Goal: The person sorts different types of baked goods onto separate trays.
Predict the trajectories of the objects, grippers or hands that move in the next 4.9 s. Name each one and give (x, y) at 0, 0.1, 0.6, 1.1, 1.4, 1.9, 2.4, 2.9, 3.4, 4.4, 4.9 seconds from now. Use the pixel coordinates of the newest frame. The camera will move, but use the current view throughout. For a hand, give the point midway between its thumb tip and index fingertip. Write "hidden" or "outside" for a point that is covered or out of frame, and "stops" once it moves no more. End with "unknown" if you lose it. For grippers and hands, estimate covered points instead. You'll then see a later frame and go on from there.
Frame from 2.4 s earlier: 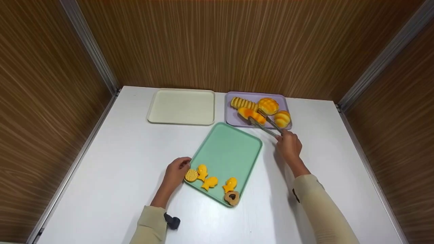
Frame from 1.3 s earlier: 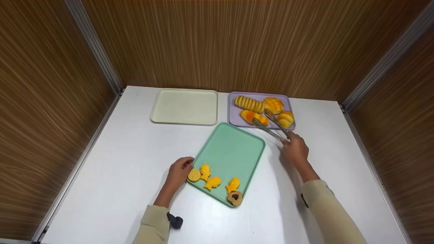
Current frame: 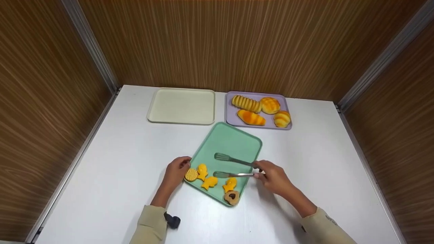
metal tongs: (237, 168) (235, 172) (231, 180) (230, 179) (230, 179) (231, 179) (231, 178) (232, 174) (234, 162) (230, 131) (224, 123)
yellow fish-shaped cookie: (210, 182) (210, 182) (210, 182) (210, 182) (210, 182) (210, 182) (211, 180) (212, 174) (213, 161) (210, 122) (208, 116)
right hand: (256, 168) (254, 170) (251, 176) (249, 175) (250, 175) (251, 175) (253, 176) (253, 171) (254, 163) (247, 135) (239, 130)

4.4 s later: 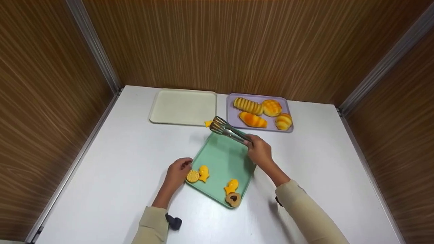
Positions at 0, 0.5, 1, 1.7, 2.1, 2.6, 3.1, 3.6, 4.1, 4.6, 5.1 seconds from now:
metal tongs: (232, 133) (226, 125) (222, 124) (221, 123) (224, 129) (228, 145) (227, 169) (225, 175) (225, 176) (226, 174) (226, 167)
yellow fish-shaped cookie: (204, 173) (204, 173) (204, 173) (204, 173) (204, 173) (204, 173) (204, 173) (204, 173) (204, 172) (205, 170) (205, 163)
right hand: (248, 137) (241, 132) (236, 132) (233, 131) (239, 139) (245, 151) (244, 170) (243, 176) (242, 176) (243, 175) (243, 170)

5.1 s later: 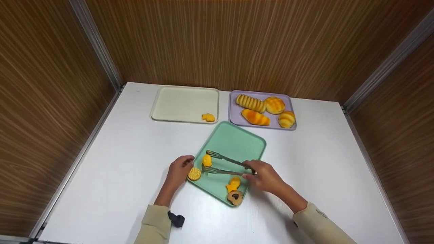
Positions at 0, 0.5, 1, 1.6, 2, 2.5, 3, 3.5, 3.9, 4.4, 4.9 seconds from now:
metal tongs: (228, 165) (224, 152) (225, 138) (223, 128) (220, 121) (219, 117) (221, 113) (227, 118) (232, 133) (229, 158) (223, 176)
yellow fish-shaped cookie: (207, 161) (205, 146) (207, 131) (208, 120) (207, 113) (208, 108) (212, 109) stops
right hand: (246, 168) (241, 156) (240, 143) (238, 132) (234, 127) (230, 124) (231, 121) (240, 127) (246, 141) (246, 164) (242, 179)

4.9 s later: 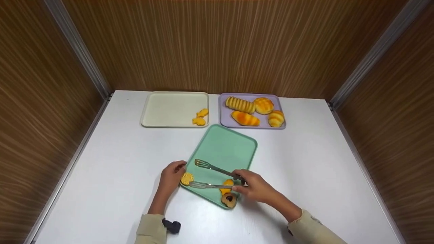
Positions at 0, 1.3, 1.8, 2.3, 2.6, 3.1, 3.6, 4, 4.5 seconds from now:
metal tongs: (216, 178) (210, 179) (212, 177) (214, 165) (211, 153) (205, 136) (200, 128) (198, 123) (196, 122)
round yellow waffle cookie: (187, 179) (187, 178) (189, 176) (191, 161) (190, 148) (186, 129) (184, 123) (184, 117) (183, 119)
right hand: (235, 180) (228, 179) (231, 178) (233, 168) (229, 157) (221, 141) (215, 135) (213, 130) (209, 130)

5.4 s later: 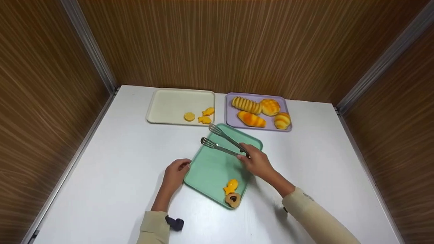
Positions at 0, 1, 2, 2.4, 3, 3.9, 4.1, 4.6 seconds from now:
metal tongs: (227, 144) (249, 167) (251, 176) (252, 176) (246, 172) (234, 159) (230, 152) (222, 135)
yellow fish-shaped cookie: (231, 186) (231, 186) (231, 178) (230, 176) (226, 170) (214, 153) (210, 147) (204, 129)
right hand: (242, 148) (266, 167) (269, 174) (269, 174) (265, 174) (251, 162) (247, 156) (239, 140)

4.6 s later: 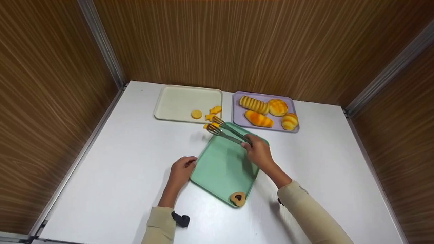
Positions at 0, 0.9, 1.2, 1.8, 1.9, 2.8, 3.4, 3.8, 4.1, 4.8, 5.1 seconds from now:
metal tongs: (229, 134) (219, 117) (217, 111) (214, 113) (213, 113) (227, 124) (246, 143) (253, 168) (257, 186) (256, 187) (253, 179)
yellow fish-shaped cookie: (212, 126) (208, 110) (206, 106) (204, 109) stops
brown heart-shaped cookie: (238, 199) (238, 199) (238, 199) (238, 199) (238, 199) (238, 199) (238, 199) (238, 199) (238, 199) (235, 189) (232, 179)
right hand: (246, 139) (233, 124) (230, 120) (227, 122) (227, 122) (242, 131) (262, 150) (271, 169) (276, 183) (277, 186) (272, 179)

